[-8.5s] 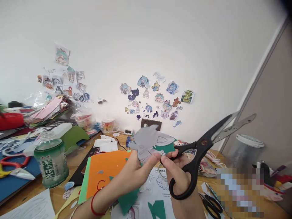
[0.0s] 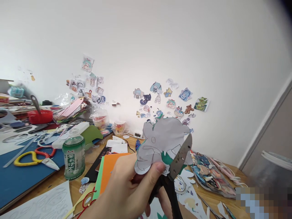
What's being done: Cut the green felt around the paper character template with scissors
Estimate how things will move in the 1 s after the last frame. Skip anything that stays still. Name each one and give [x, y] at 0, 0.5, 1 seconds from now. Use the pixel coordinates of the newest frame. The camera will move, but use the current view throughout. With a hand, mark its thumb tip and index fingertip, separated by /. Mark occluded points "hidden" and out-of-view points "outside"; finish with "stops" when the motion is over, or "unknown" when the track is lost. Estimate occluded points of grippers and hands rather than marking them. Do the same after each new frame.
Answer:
paper character template with green felt: [163, 144] [162, 140] [179, 155]
left hand: [161, 161]/[157, 180] [153, 156]/[147, 172] [145, 150]/[141, 166]

